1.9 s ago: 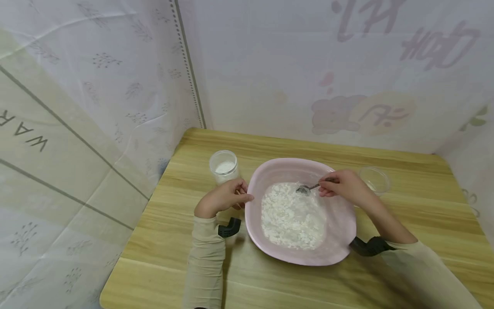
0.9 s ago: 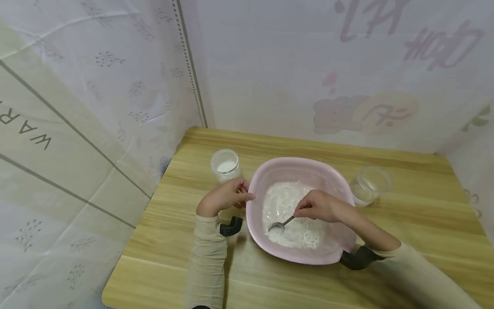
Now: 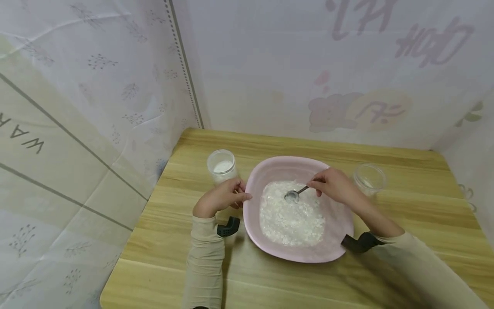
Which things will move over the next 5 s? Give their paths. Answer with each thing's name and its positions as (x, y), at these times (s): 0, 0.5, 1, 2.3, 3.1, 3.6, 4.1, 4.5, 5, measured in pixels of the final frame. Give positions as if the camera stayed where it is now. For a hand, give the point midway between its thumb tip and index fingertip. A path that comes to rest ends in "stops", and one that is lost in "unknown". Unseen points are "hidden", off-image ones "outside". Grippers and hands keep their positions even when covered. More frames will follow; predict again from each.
small metal spoon: (298, 192) (282, 212) (313, 226) (276, 193) (315, 229) (321, 197) (292, 181) (273, 211) (309, 235)
right hand: (304, 188) (288, 208) (319, 218) (283, 190) (320, 219) (326, 191) (294, 181) (277, 212) (317, 230)

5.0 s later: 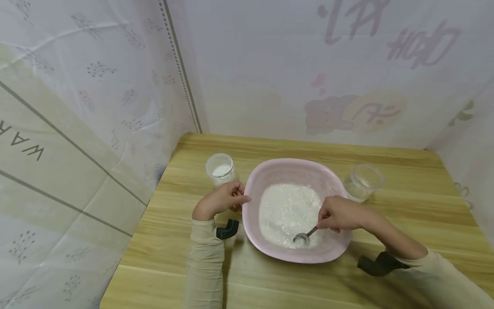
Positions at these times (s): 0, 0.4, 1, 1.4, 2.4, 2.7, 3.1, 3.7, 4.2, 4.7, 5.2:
small metal spoon: (307, 235) (324, 210) (303, 184) (280, 190) (319, 225) (326, 205) (312, 183) (273, 215) (302, 233) (329, 201) (314, 185)
right hand: (315, 231) (332, 208) (304, 186) (282, 194) (317, 213) (324, 197) (309, 183) (277, 216) (309, 231) (330, 204) (314, 186)

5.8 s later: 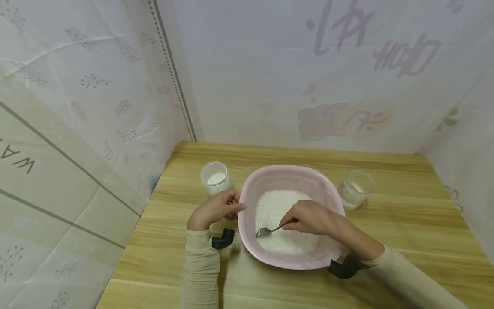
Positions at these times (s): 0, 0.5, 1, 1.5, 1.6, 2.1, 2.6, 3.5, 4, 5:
small metal spoon: (270, 231) (309, 244) (318, 213) (290, 195) (283, 203) (299, 233) (299, 223) (284, 218) (307, 226) (271, 213)
right hand: (277, 230) (310, 239) (314, 208) (290, 198) (284, 204) (300, 229) (300, 222) (284, 215) (304, 223) (271, 214)

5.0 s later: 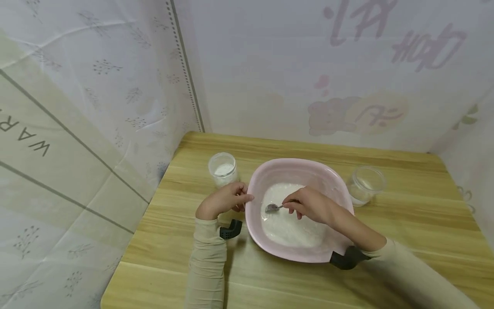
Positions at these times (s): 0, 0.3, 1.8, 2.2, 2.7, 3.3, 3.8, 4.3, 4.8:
small metal spoon: (278, 208) (292, 232) (325, 200) (310, 189) (301, 183) (271, 200) (307, 232) (324, 205) (315, 184)
right hand: (278, 208) (292, 226) (327, 192) (310, 183) (301, 178) (272, 194) (302, 218) (324, 194) (314, 171)

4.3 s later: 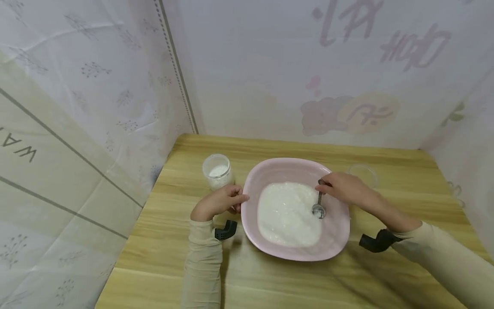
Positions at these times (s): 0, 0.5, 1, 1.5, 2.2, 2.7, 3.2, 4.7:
small metal spoon: (319, 203) (309, 182) (278, 187) (287, 228) (312, 186) (279, 183) (274, 222) (272, 203)
right hand: (318, 192) (308, 170) (276, 178) (281, 215) (307, 181) (278, 177) (276, 214) (272, 196)

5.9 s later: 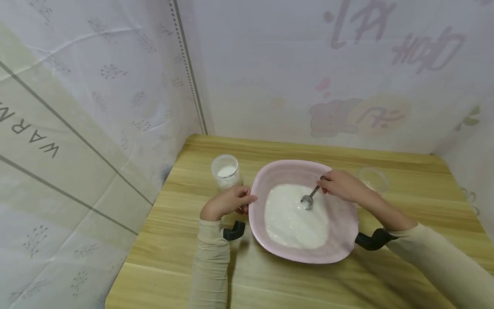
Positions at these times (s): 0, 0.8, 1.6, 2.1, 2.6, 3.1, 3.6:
small metal spoon: (311, 197) (307, 182) (287, 216) (299, 185) (331, 213) (288, 218) (311, 192)
right hand: (316, 189) (309, 181) (297, 209) (307, 187) (334, 209) (300, 210) (319, 189)

